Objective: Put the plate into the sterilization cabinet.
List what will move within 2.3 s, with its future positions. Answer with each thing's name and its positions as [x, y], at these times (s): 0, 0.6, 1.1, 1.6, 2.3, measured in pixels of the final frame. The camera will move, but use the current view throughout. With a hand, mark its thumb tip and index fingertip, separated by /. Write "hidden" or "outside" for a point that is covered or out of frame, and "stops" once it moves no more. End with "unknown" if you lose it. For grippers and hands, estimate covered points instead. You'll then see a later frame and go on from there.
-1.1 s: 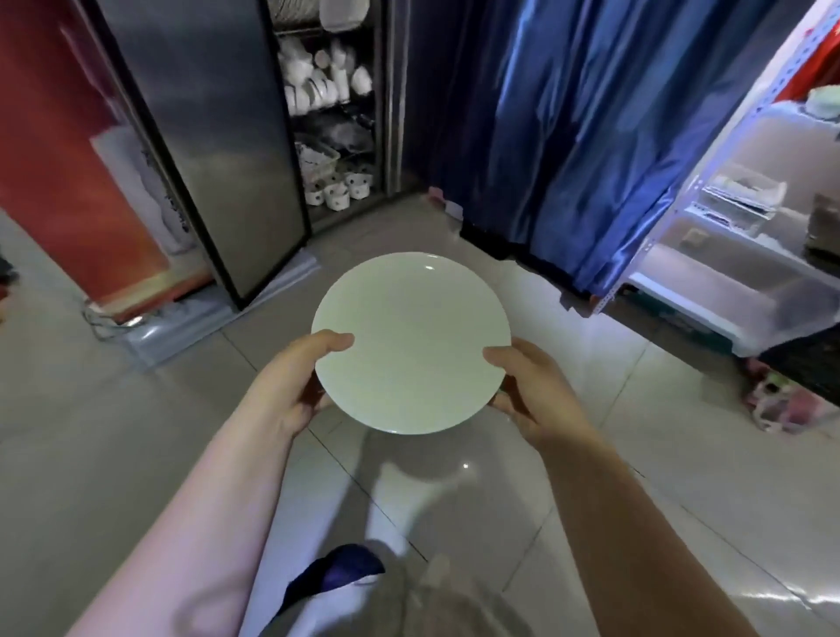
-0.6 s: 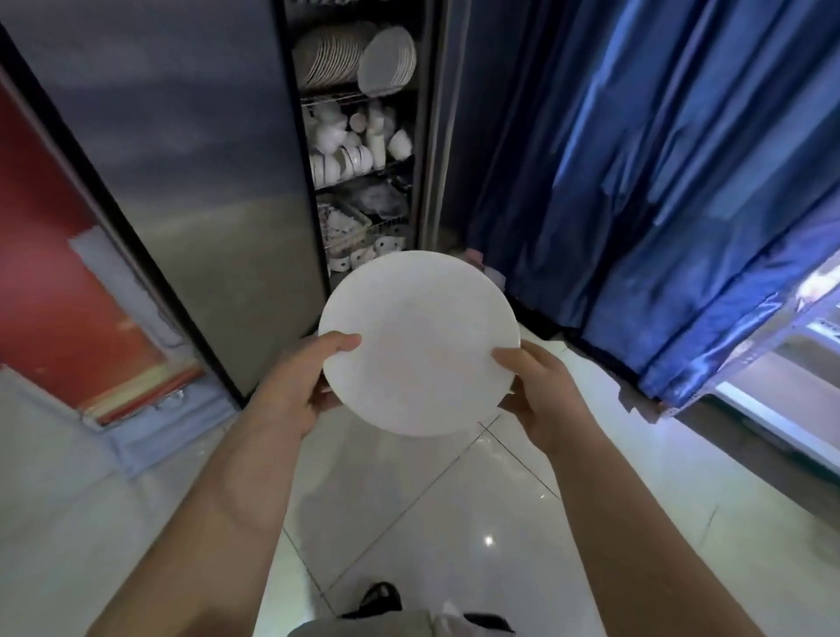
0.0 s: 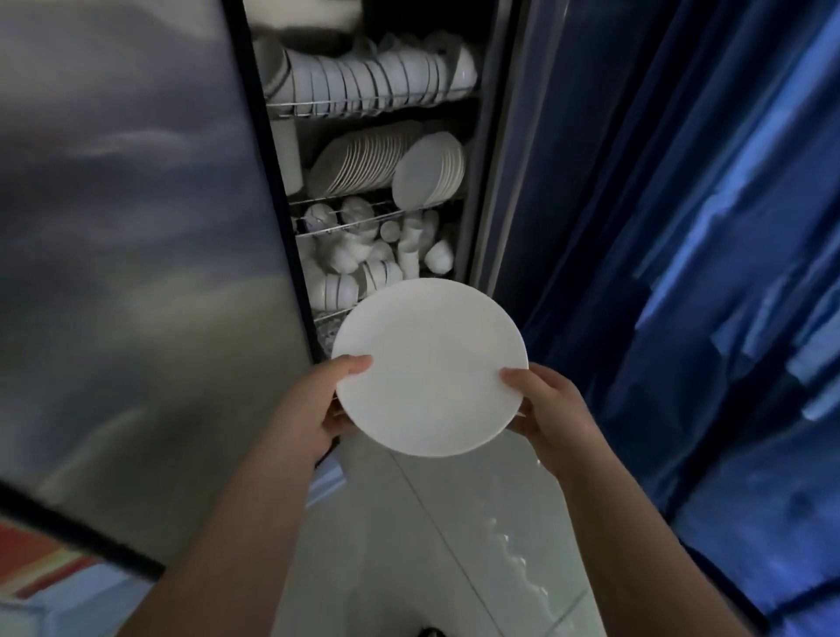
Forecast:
stack of white plates: [430, 366] [418, 201] [405, 167] [404, 177] [397, 186]
left hand: [371, 362]/[367, 363] [385, 191]/[382, 202] [381, 162]/[379, 173] [381, 181]/[387, 186] [376, 192]/[375, 196]
right hand: [502, 374]/[493, 366] [454, 199]/[454, 199] [432, 161]/[440, 157] [418, 161]/[437, 152] [410, 175]/[436, 159]

